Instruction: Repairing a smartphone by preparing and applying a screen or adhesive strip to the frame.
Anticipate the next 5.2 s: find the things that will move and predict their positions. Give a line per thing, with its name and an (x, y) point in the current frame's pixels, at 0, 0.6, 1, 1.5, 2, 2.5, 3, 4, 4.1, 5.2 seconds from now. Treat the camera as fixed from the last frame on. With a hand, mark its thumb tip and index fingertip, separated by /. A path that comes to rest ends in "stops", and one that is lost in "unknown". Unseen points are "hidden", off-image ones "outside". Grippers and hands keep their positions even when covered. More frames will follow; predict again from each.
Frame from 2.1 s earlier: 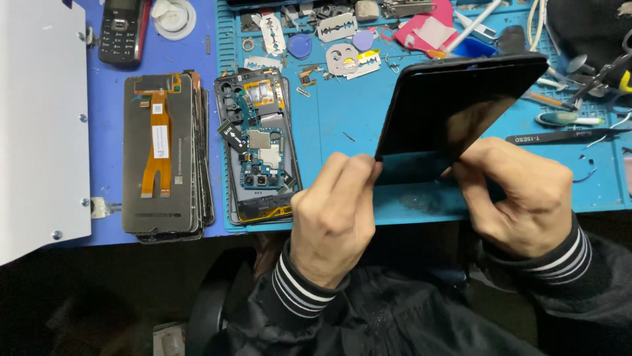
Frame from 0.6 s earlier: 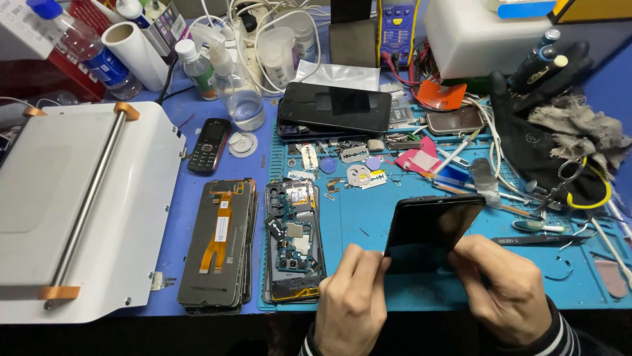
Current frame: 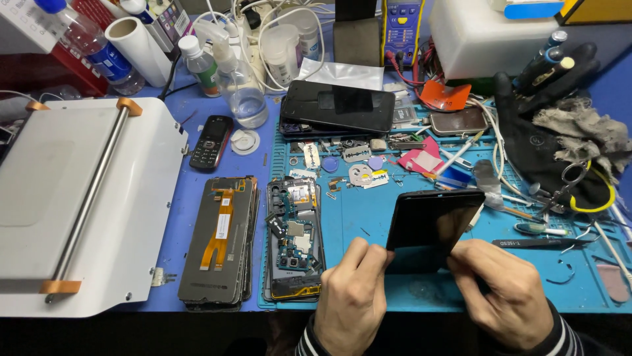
black smartphone: (430, 229) (430, 232) (434, 230) (432, 229) (429, 230) (434, 230) (437, 234) (413, 216) (410, 231) (409, 234)
left hand: (386, 262)/(388, 261) (372, 274)/(389, 261) (385, 262)/(387, 255) (382, 265)/(390, 257) (377, 274)/(388, 260) (385, 268)/(389, 261) (383, 267)/(389, 256) (386, 252)/(380, 254) (383, 251)/(379, 255) (378, 251)/(376, 255)
right hand: (460, 274)/(449, 262) (459, 258)/(456, 253) (460, 261)/(455, 256) (458, 273)/(449, 261) (458, 263)/(454, 255) (462, 262)/(457, 253) (464, 267)/(456, 255) (460, 261)/(453, 259) (461, 264)/(453, 265) (469, 265)/(458, 264)

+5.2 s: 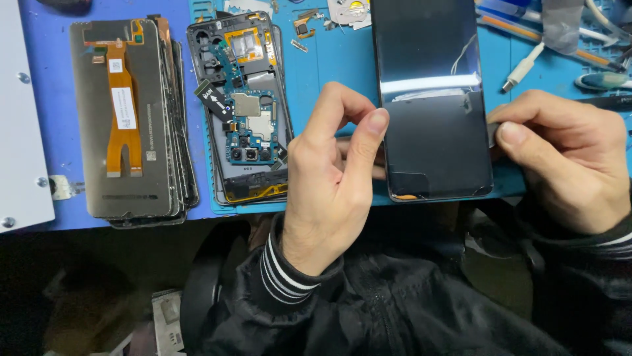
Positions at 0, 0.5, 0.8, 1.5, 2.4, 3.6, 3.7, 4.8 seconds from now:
black smartphone: (432, 89) (454, 70) (467, 71) (473, 59) (459, 76) (468, 81) (466, 79) (471, 81)
left hand: (383, 119)/(378, 126) (391, 129)/(388, 125) (392, 133)/(395, 122) (397, 119)/(399, 118) (383, 143)/(403, 131) (385, 142)/(387, 135) (385, 141)/(391, 138) (390, 139)/(398, 134)
right hand: (505, 133)/(486, 132) (489, 129)/(491, 116) (483, 130)/(495, 125) (487, 136)/(491, 123) (488, 133)/(488, 118) (489, 140)/(488, 109) (485, 146)/(485, 108) (479, 147)/(479, 125)

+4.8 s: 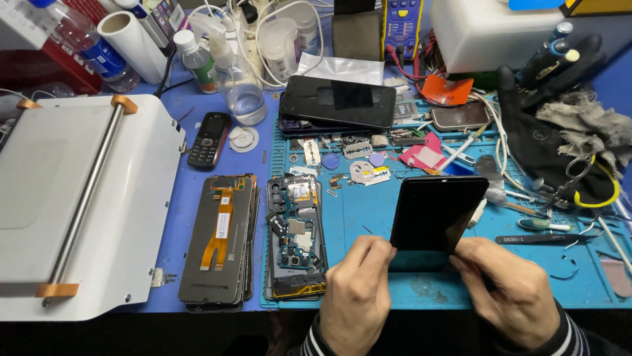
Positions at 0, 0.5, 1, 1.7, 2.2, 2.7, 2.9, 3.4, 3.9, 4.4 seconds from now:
black smartphone: (434, 222) (433, 222) (432, 221) (433, 219) (431, 219) (430, 216) (430, 216) (433, 214) (435, 217) (442, 212)
left hand: (389, 256)/(393, 253) (381, 266)/(393, 255) (378, 274)/(392, 258) (388, 260)/(393, 254) (389, 259)/(389, 256) (389, 259)/(390, 253) (393, 260)/(387, 253) (392, 258)/(386, 255) (391, 262)/(392, 257) (388, 266)/(386, 259)
right hand: (457, 267)/(451, 251) (458, 264)/(453, 251) (459, 258)/(455, 246) (460, 256)/(456, 246) (458, 256)/(453, 246) (459, 254)/(453, 245) (461, 256)/(452, 245) (463, 258)/(454, 244) (465, 263)/(459, 249) (467, 258)/(465, 250)

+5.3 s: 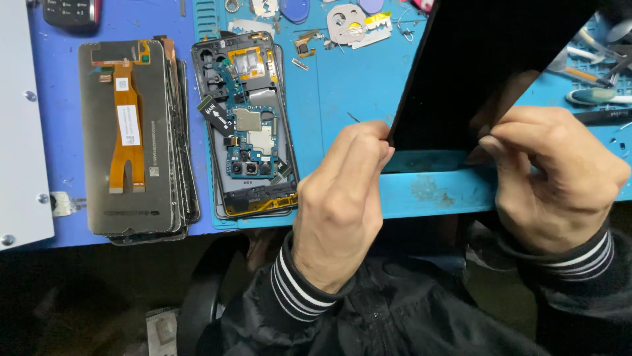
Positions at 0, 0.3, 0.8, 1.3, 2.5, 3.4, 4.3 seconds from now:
black smartphone: (474, 71) (467, 84) (460, 92) (457, 99) (455, 91) (460, 90) (462, 92)
left hand: (386, 153)/(390, 139) (383, 150)/(391, 135) (379, 155)/(382, 151) (375, 155)/(385, 148) (379, 143)/(376, 138) (371, 159)/(387, 139) (371, 168)/(388, 152)
right hand: (488, 134)/(495, 133) (495, 147)/(493, 127) (491, 149)/(484, 115) (489, 158)/(478, 126) (480, 159)/(474, 130) (485, 146)/(481, 120) (495, 148)/(486, 118)

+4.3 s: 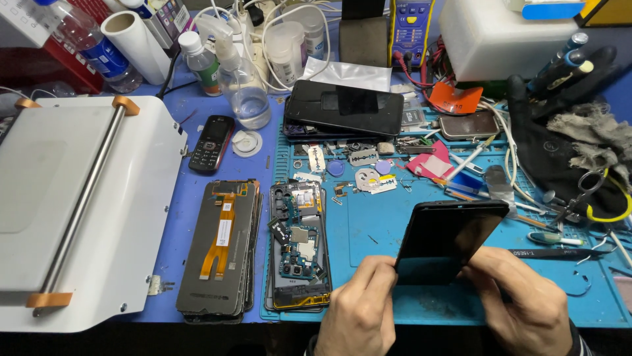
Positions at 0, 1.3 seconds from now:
right hand: (480, 283)/(466, 259) (483, 297)/(467, 270)

